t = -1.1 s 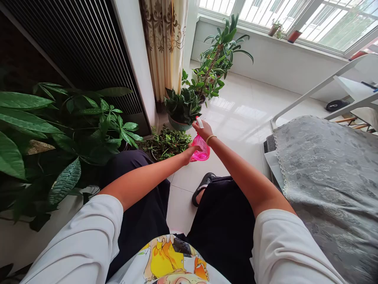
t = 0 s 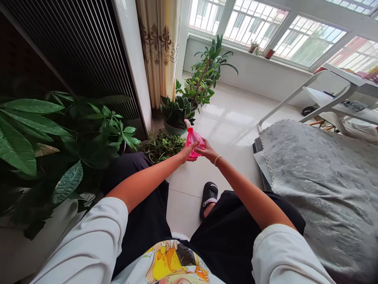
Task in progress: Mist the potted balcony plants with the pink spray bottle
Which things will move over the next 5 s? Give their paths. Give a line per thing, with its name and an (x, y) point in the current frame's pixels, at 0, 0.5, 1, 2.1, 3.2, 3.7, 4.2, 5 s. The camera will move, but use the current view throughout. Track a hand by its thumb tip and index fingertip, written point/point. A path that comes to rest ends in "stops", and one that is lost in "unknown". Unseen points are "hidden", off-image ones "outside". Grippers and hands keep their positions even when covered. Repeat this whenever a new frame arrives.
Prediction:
pink spray bottle: (193, 142) (191, 138) (183, 141) (178, 144) (178, 146) stops
left hand: (200, 140)/(193, 142) (193, 121)/(189, 118) (185, 124)/(185, 127) (182, 126)/(182, 130) (181, 129)/(182, 132) (183, 130)/(183, 132) unknown
right hand: (195, 148)/(199, 139) (188, 148)/(194, 134) (179, 152)/(186, 138) (173, 153)/(182, 142) (172, 154)/(181, 143) (172, 154)/(181, 145) stops

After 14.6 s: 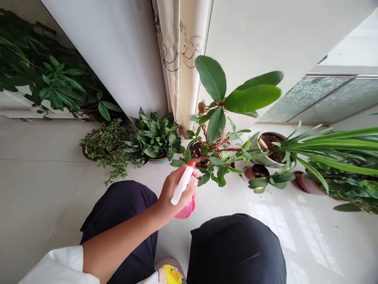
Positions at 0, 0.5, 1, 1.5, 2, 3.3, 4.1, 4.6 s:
pink spray bottle: (185, 199) (174, 219) (198, 249) (203, 216) (200, 209) (203, 229) (204, 213) (209, 216)
left hand: (197, 179)/(199, 178) (196, 205)/(195, 192) (230, 242)/(217, 190) (182, 198)/(203, 202) (186, 194)/(203, 191) (180, 212)/(205, 203) (178, 203)/(211, 189) (182, 200)/(210, 192)

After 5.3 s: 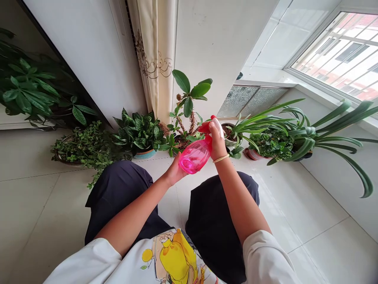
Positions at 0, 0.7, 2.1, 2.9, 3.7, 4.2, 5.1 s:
pink spray bottle: (198, 152) (199, 151) (193, 135) (190, 161) (179, 178) (183, 181) (183, 183)
left hand: (182, 149)/(197, 148) (184, 149)/(200, 148) (176, 136)/(190, 136) (181, 164)/(192, 165) (175, 184)/(182, 182) (178, 187)/(184, 187) unknown
right hand: (210, 121)/(203, 126) (211, 120)/(208, 118) (204, 102)/(201, 105) (191, 136)/(190, 141) (172, 159)/(174, 161) (176, 158)/(179, 165) (170, 164)/(175, 167)

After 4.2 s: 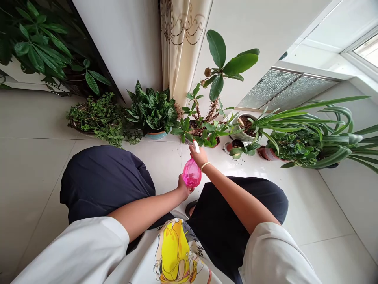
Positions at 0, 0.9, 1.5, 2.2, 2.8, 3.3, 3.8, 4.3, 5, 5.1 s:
pink spray bottle: (193, 169) (193, 172) (194, 172) (198, 172) (204, 177) (222, 169) (207, 182) (203, 181) (208, 189) (208, 189)
right hand: (189, 145)/(191, 153) (182, 151)/(187, 155) (184, 150)/(189, 156) (190, 149)/(192, 152) (218, 147)/(206, 144) (238, 151)/(232, 148) (206, 157)/(206, 162) (206, 161)/(203, 161) (208, 166)/(207, 171) (208, 167)/(207, 171)

